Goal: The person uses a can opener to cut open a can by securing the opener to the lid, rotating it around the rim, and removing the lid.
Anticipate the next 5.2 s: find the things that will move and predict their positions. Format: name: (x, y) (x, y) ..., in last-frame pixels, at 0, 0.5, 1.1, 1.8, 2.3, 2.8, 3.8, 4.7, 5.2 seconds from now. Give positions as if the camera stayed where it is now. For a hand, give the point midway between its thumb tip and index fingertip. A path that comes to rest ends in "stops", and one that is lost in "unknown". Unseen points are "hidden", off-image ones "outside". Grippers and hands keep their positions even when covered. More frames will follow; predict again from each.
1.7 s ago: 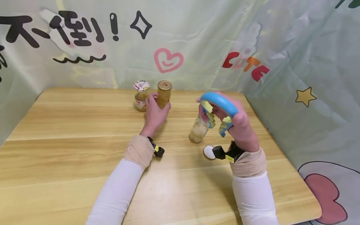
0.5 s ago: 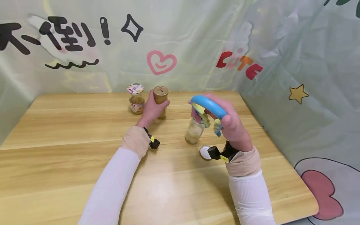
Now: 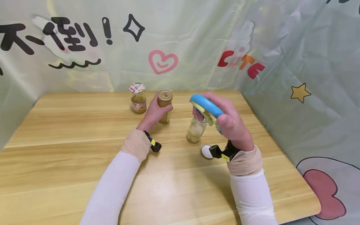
blue and yellow jar opener: (208, 111) (205, 108) (200, 109) (193, 122) (191, 125) (189, 126) stops
tall glass jar of yellow fruit: (165, 107) (166, 112) (167, 120) (169, 127) (170, 130) (170, 133) stops
gold lid with white underside: (165, 95) (167, 101) (169, 108) (171, 114) (173, 117) (172, 119) stops
left hand: (171, 98) (177, 105) (178, 113) (182, 119) (181, 121) stops
right hand: (206, 109) (203, 109) (192, 106) (182, 118) (178, 124) (175, 125) (173, 125) stops

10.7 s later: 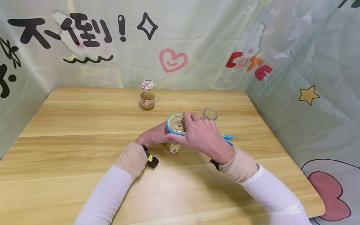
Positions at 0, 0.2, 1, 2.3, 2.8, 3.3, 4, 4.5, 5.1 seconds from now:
blue and yellow jar opener: (196, 131) (196, 131) (196, 129) (196, 132) (196, 132) (198, 130) (208, 128) (219, 131) (220, 141)
gold lid with white underside: (178, 124) (178, 124) (177, 124) (177, 129) (178, 129) (180, 127) (189, 124) (199, 126) (200, 137)
left hand: (186, 131) (186, 131) (186, 132) (186, 139) (186, 140) (187, 139) (187, 143) (188, 140) (188, 135)
right hand: (182, 132) (182, 133) (182, 134) (182, 138) (182, 138) (184, 137) (193, 133) (204, 134) (204, 143)

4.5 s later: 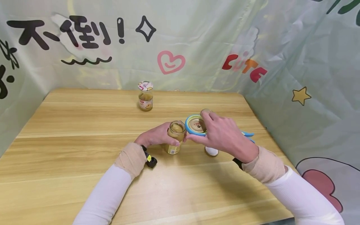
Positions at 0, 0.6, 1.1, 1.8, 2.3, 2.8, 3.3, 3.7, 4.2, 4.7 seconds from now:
blue and yellow jar opener: (216, 131) (217, 140) (213, 148) (208, 155) (204, 157) (200, 159) (198, 160) stops
tall glass jar of yellow fruit: (175, 138) (175, 134) (175, 131) (175, 129) (176, 126) stops
gold lid with white underside: (197, 126) (198, 136) (194, 145) (189, 152) (186, 153) (184, 155) (182, 157) (181, 157) (180, 156) (179, 153)
left hand: (186, 140) (186, 134) (186, 130) (187, 127) (188, 122) stops
right hand: (202, 133) (202, 142) (197, 151) (193, 160) (191, 161) (187, 161) (186, 160) (185, 159) (187, 158) (184, 156)

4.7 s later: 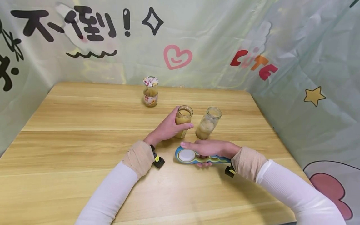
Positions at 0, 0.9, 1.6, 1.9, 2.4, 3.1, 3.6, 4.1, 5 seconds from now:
blue and yellow jar opener: (202, 159) (202, 159) (201, 167) (200, 171) (200, 171) (199, 166) stops
gold lid with white underside: (187, 155) hidden (194, 145) stops
left hand: (194, 117) (194, 117) (194, 117) (194, 117) (194, 117) (194, 116) (193, 115) (193, 115) (180, 102)
right hand: (190, 155) (191, 156) (191, 166) (190, 171) (188, 170) (186, 166) stops

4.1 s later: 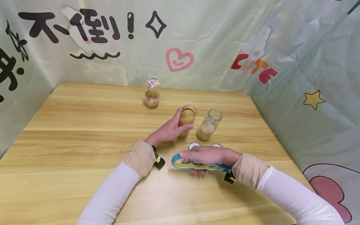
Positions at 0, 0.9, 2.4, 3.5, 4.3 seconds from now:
blue and yellow jar opener: (200, 165) (201, 165) (198, 163) (191, 164) (191, 162)
left hand: (194, 116) (182, 103) (150, 94) (150, 95) (153, 89)

